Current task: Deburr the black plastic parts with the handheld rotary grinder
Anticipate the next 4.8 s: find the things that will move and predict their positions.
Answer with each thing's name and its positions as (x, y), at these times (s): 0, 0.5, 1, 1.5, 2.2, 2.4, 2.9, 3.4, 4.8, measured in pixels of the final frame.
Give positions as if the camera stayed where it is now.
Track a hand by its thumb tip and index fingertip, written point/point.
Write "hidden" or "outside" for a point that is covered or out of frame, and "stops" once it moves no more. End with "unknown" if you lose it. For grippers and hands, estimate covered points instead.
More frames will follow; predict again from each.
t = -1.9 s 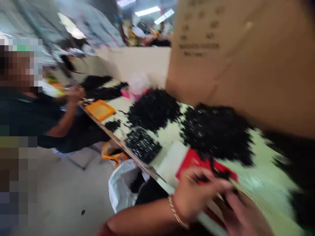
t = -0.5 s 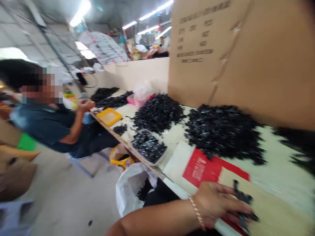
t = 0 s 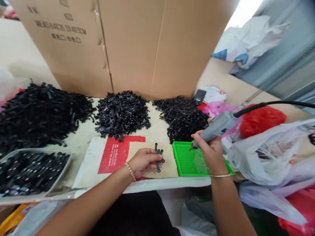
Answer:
gray corded rotary tool: (217, 128) (232, 135) (220, 134) (217, 134) (222, 127) (195, 123) (189, 125) stops
left hand: (140, 157)/(138, 155) (145, 157)/(141, 154) (142, 157)/(140, 154) (144, 156)/(140, 153) (146, 156)/(143, 154) stops
right hand: (171, 134)/(178, 130) (191, 130)/(189, 128) (185, 131)/(182, 130) (181, 131)/(179, 131) (191, 126)/(184, 123) (165, 124)/(161, 124) (157, 126)/(155, 126) (157, 126)/(155, 126) (157, 128)/(154, 127)

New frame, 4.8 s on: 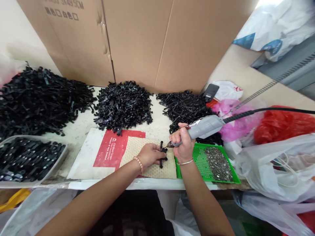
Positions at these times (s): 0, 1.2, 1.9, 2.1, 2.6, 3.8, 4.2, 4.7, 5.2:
gray corded rotary tool: (199, 130) (245, 132) (239, 144) (239, 144) (237, 142) (204, 138) stops
right hand: (160, 128)/(158, 126) (189, 127)/(188, 125) (191, 136)/(190, 134) (190, 136)/(189, 134) (192, 135)/(193, 133) (161, 137)/(160, 135) stops

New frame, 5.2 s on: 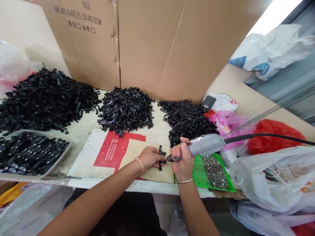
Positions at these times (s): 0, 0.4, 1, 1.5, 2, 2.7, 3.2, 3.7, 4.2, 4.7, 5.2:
gray corded rotary tool: (198, 146) (199, 147) (199, 147) (196, 147) (189, 141) (239, 149) (233, 150) (231, 148) (230, 145) (195, 137) (195, 138)
right hand: (161, 143)/(160, 141) (161, 144)/(160, 141) (161, 143)/(160, 141) (157, 144)/(156, 141) (151, 143)/(151, 142) (191, 140)/(191, 138) (189, 140)/(188, 139) (187, 140)/(186, 140) (188, 137)/(186, 133) (159, 134)/(158, 132) (158, 135)/(157, 133)

